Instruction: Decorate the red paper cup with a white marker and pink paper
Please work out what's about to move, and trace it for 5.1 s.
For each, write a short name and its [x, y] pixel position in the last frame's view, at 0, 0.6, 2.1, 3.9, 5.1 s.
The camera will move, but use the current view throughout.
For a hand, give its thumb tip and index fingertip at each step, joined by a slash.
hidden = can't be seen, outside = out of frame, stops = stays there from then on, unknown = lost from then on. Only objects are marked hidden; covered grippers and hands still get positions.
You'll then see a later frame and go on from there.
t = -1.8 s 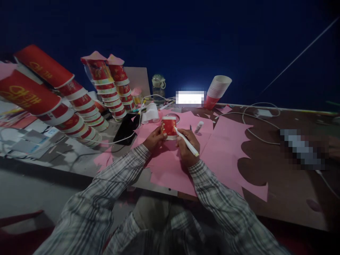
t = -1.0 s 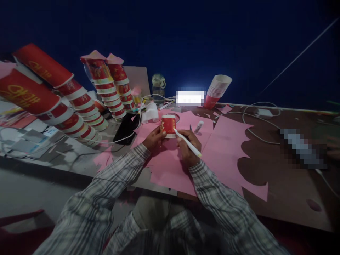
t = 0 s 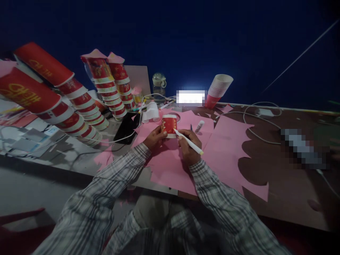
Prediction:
right hand: [180, 136]/[177, 132] [180, 138]/[176, 134] [180, 137]/[177, 134] [186, 133]/[185, 125] [180, 135]/[181, 124]

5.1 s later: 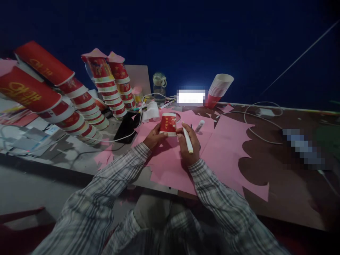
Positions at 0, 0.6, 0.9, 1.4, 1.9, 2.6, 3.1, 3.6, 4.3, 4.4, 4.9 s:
right hand: [180, 135]/[181, 124] [179, 135]/[178, 132] [178, 136]/[178, 132] [178, 135]/[177, 133] [180, 135]/[178, 133] [181, 135]/[179, 134] [182, 134]/[180, 133] [184, 135]/[185, 123] [183, 135]/[179, 128] stops

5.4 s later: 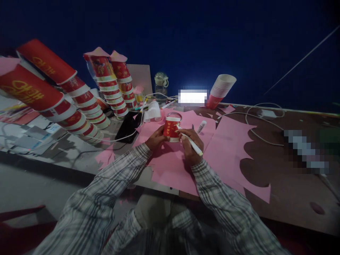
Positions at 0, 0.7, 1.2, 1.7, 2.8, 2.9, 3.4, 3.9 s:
right hand: [184, 136]/[178, 131] [180, 137]/[176, 133] [180, 138]/[177, 134] [187, 134]/[188, 123] [180, 137]/[178, 129] [181, 137]/[178, 130] [182, 136]/[179, 130] [184, 135]/[183, 127]

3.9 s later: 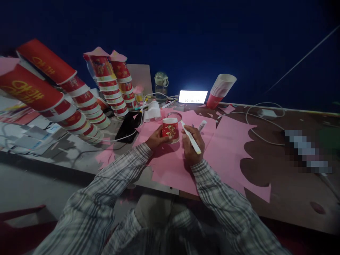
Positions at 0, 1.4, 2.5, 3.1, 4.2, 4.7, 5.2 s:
left hand: [173, 137]/[171, 126] [175, 140]/[166, 126] [174, 137]/[171, 127] [175, 137]/[170, 127] [177, 144]/[174, 126] [171, 135]/[164, 119] [168, 135]/[168, 122]
right hand: [184, 135]/[183, 127] [186, 135]/[184, 127] [181, 140]/[176, 133] [181, 138]/[178, 131] [179, 135]/[189, 122] [176, 136]/[187, 122] [177, 136]/[186, 123]

